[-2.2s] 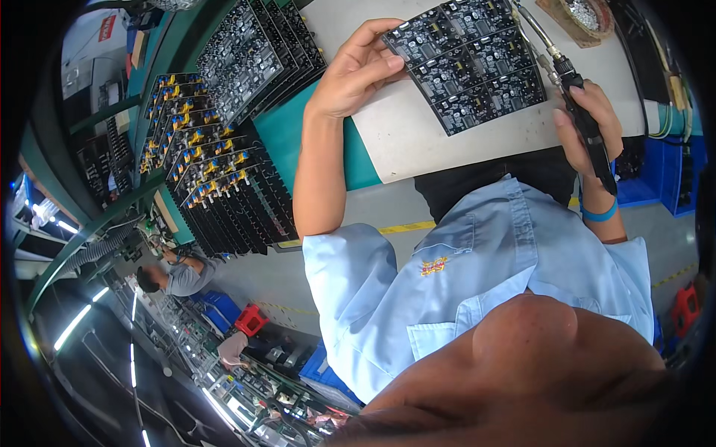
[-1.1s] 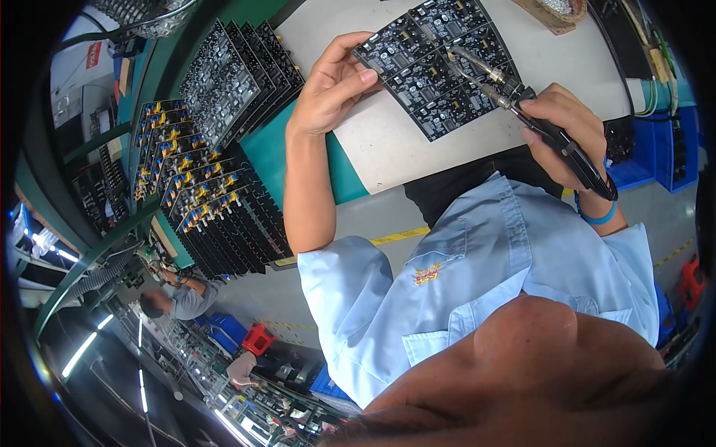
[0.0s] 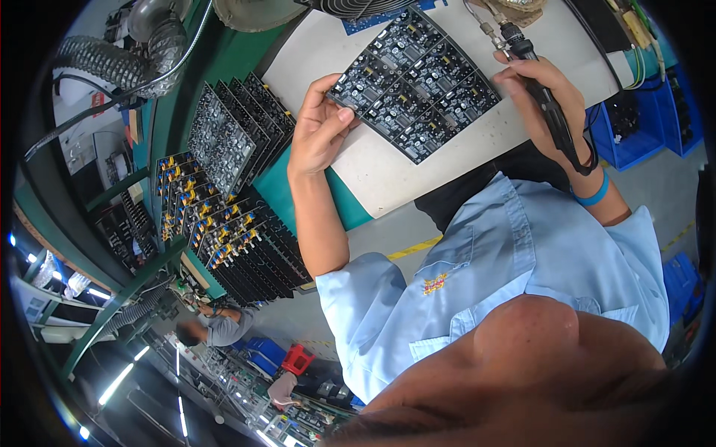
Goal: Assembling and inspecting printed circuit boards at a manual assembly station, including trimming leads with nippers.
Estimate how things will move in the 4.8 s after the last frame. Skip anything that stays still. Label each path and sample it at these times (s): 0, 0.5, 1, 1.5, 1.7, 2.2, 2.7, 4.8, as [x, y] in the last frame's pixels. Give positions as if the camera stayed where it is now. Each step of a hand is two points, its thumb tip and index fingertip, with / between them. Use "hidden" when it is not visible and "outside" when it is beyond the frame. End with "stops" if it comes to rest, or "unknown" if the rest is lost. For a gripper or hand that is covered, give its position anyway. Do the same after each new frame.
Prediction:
black circuit board panel: [416, 85] [404, 100] [399, 111] [395, 105] [394, 99] [401, 96] [411, 102] [420, 179]
black soldering iron with solder feeder: [537, 84] [533, 97] [535, 120] [525, 111] [524, 99] [526, 100] [529, 114] [554, 188]
left hand: [348, 110]/[341, 74] [340, 120]/[335, 82] [337, 126]/[333, 87] [336, 121]/[333, 84] [339, 114]/[337, 77] [342, 111]/[340, 75] [348, 106]/[343, 71] [355, 209]/[450, 163]
right hand: [504, 91]/[507, 63] [495, 114]/[502, 82] [489, 130]/[507, 103] [483, 124]/[499, 99] [484, 115]/[497, 91] [486, 113]/[499, 90] [490, 131]/[505, 109] [477, 182]/[484, 161]

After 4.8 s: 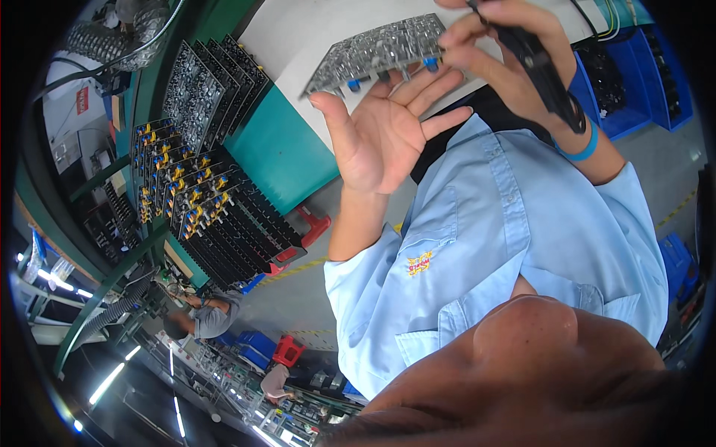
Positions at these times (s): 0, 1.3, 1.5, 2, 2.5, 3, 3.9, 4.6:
black circuit board panel: [378, 54] [395, 77] [395, 77] [401, 68] [403, 64] [403, 67] [410, 61] [382, 50]
black soldering iron with solder feeder: [528, 54] [534, 89] [532, 89] [546, 102] [546, 97] [547, 100] [584, 19] [512, 45]
left hand: [309, 89]/[411, 44] [422, 104]/[422, 77] [425, 104]/[422, 76] [437, 94]/[430, 64] [439, 92]/[433, 62] [439, 94]/[435, 66] [442, 95]/[434, 60] [433, 80]/[420, 39]
right hand: [444, 64]/[442, 24] [532, 114]/[516, 78] [531, 114]/[514, 80] [540, 118]/[526, 89] [542, 117]/[527, 90] [543, 121]/[527, 92] outside [475, 68]/[479, 19]

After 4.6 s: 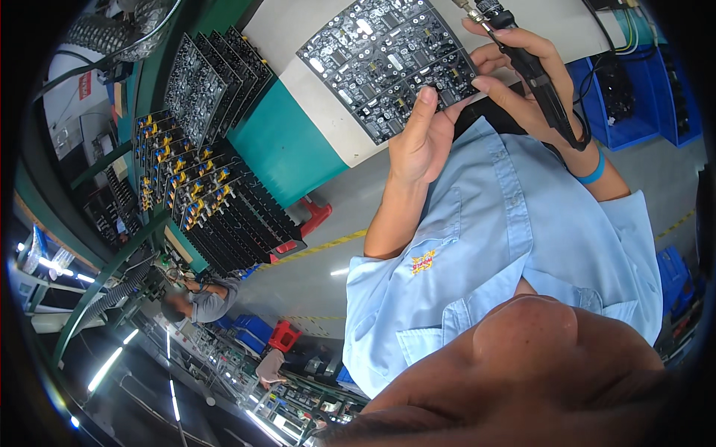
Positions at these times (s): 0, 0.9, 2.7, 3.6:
black circuit board panel: [389, 61] [376, 79] [379, 93] [390, 74]
black soldering iron with solder feeder: [526, 65] hidden [507, 82] [525, 70]
left hand: [440, 95]/[429, 50] [438, 118]/[429, 72] [439, 128]/[430, 86] [456, 116]/[438, 66]

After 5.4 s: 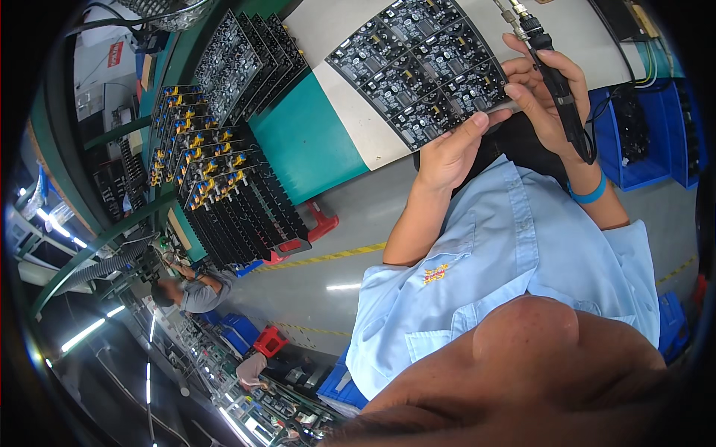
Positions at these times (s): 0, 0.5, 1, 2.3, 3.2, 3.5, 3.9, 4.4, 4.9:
black circuit board panel: [420, 67] [421, 67] hidden [426, 87] [345, 217] [288, 278] [226, 329] [236, 323] [340, 234]
black soldering iron with solder feeder: [553, 76] [553, 76] hidden [555, 76] [456, 224] [488, 184] [459, 196] [430, 197] [478, 196]

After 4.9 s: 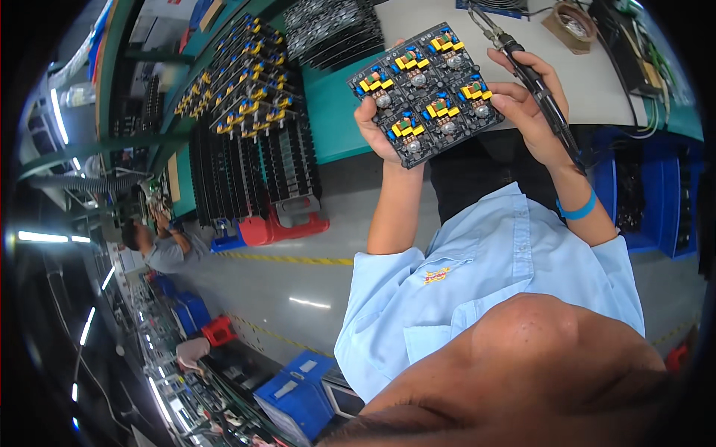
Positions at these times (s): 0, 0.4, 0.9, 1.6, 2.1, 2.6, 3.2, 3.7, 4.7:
black circuit board panel: [425, 95] [458, 48] [458, 56] [437, 81] [416, 78] [460, 67] [460, 69] [379, 102] [333, 154]
black soldering iron with solder feeder: [533, 83] [561, 69] [541, 74] [520, 93] [523, 97] [545, 78] [539, 80] [520, 93] [525, 94]
left hand: [359, 97]/[396, 47] [400, 49]/[372, 32] [513, 87]/[416, 29] unknown
right hand: [501, 101]/[510, 54] [524, 83]/[545, 41] [512, 93]/[523, 52] [490, 120]/[501, 73] [487, 127]/[505, 74] [502, 95]/[526, 53] [498, 102]/[522, 58] [482, 122]/[501, 73] [494, 109]/[501, 73]

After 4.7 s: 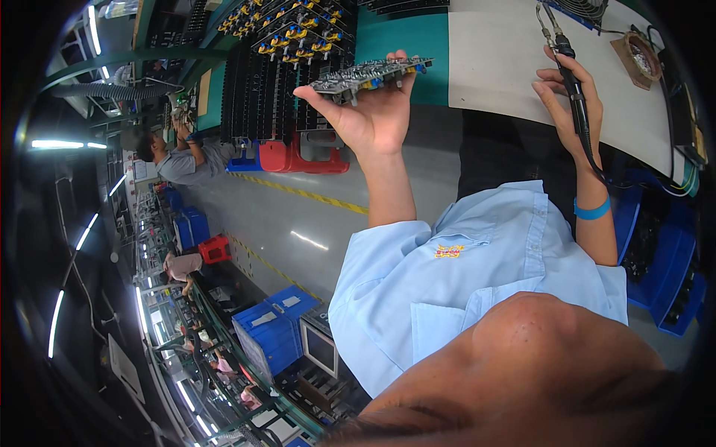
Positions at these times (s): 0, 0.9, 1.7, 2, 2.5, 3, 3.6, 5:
black circuit board panel: [369, 76] [402, 67] [460, 70] [483, 67] [481, 49] [479, 62] [182, 116] [248, 50]
black soldering iron with solder feeder: [572, 84] [573, 91] [561, 90] [578, 103] [565, 79] [563, 88] [528, 102] [427, 96]
left hand: [299, 90]/[341, 51] [359, 87]/[390, 35] [445, 61]/[454, 49] [479, 79]/[452, 50] [518, 100]/[427, 40] [527, 96]/[420, 50] [205, 93]/[159, 144] [260, 48]/[225, 52]
right hand: [538, 87]/[553, 56] [537, 92]/[553, 60] [518, 105]/[545, 67] [532, 108]/[564, 75] [525, 81]/[553, 50] [523, 102]/[552, 65] [494, 119]/[511, 78] [419, 107]/[419, 80]

